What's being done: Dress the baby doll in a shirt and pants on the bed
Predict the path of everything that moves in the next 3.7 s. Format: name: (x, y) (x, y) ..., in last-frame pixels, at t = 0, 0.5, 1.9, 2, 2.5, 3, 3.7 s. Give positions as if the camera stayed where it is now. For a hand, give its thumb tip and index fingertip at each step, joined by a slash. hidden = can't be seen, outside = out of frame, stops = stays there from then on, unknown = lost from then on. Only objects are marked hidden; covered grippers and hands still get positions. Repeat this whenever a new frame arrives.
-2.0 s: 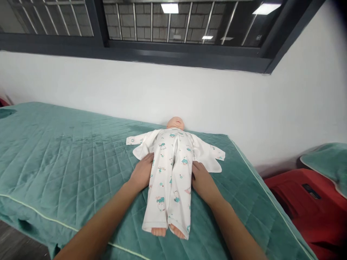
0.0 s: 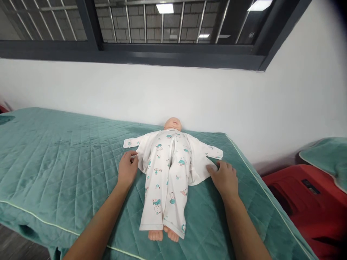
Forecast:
left hand: (137, 156)/(138, 153) (137, 155)/(131, 153) (170, 127)/(174, 125) (172, 124)/(176, 123) (172, 129)/(174, 133) (173, 128)/(175, 129) (172, 128)/(177, 127)
right hand: (211, 164)/(215, 163) (198, 153)/(199, 154) (175, 130)/(179, 134) (177, 130)/(179, 134) (179, 128)/(179, 132) (175, 128)/(174, 129) (173, 132)/(173, 130)

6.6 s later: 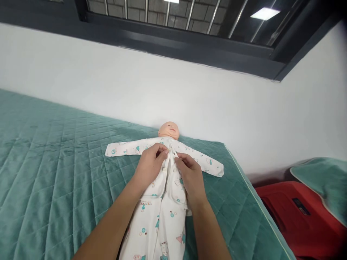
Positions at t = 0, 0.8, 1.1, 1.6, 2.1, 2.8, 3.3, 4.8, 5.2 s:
left hand: (167, 150)/(168, 153) (169, 153)/(172, 147) (166, 155)/(172, 149) (164, 156)/(168, 150) (163, 157)/(167, 151) (165, 155)/(165, 151) (164, 155)/(167, 155) (165, 155)/(167, 148) (163, 153)/(164, 151)
right hand: (176, 157)/(174, 157) (168, 162)/(169, 156) (167, 164)/(169, 156) (167, 164)/(170, 154) (166, 164)/(169, 153) (172, 158)/(172, 156) (170, 156)/(171, 155) (174, 156)/(172, 155) (174, 158)/(174, 163)

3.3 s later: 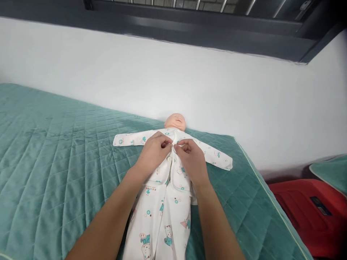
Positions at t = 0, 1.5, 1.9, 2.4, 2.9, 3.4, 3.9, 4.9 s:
left hand: (171, 145)/(174, 145) (171, 145)/(173, 139) (169, 142)/(171, 141) (169, 161)/(169, 162) (174, 159)/(172, 161) (175, 159)/(171, 158) (177, 163)/(169, 158) (172, 160)/(167, 168)
right hand: (177, 146)/(178, 146) (181, 146)/(179, 146) (181, 147)/(181, 153) (173, 164)/(175, 171) (175, 160)/(176, 158) (172, 164)/(174, 160) (168, 169)/(171, 162) (185, 149)/(188, 140)

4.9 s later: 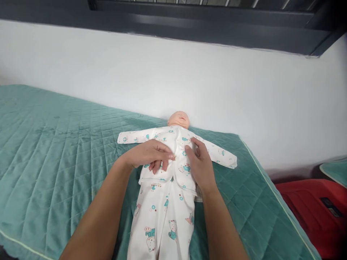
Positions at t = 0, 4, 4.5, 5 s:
bundle of cream-white clothes: hidden (298, 212) (276, 229) (267, 210)
left hand: (176, 157)/(171, 164) (124, 229)/(136, 210) (142, 163)/(149, 154) (178, 127)/(182, 125)
right hand: (188, 146)/(192, 138) outside (272, 235)/(290, 207) (185, 135)/(185, 127)

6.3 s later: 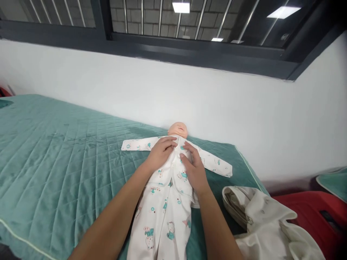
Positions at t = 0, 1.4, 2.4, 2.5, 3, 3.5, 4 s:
white printed baby shirt: (175, 163) (175, 163) (175, 164) (175, 164) (174, 162) (174, 162) (176, 155)
left hand: (173, 146)/(178, 147) (176, 152)/(176, 154) (173, 167)/(176, 166) (173, 167)/(176, 166) (173, 167)/(174, 165) (173, 165)/(177, 164) (151, 136)/(151, 137)
right hand: (182, 154)/(182, 146) (179, 159)/(181, 152) (176, 166)/(180, 152) (176, 166)/(180, 152) (176, 164)/(180, 151) (179, 162)/(175, 158) (210, 158)/(209, 157)

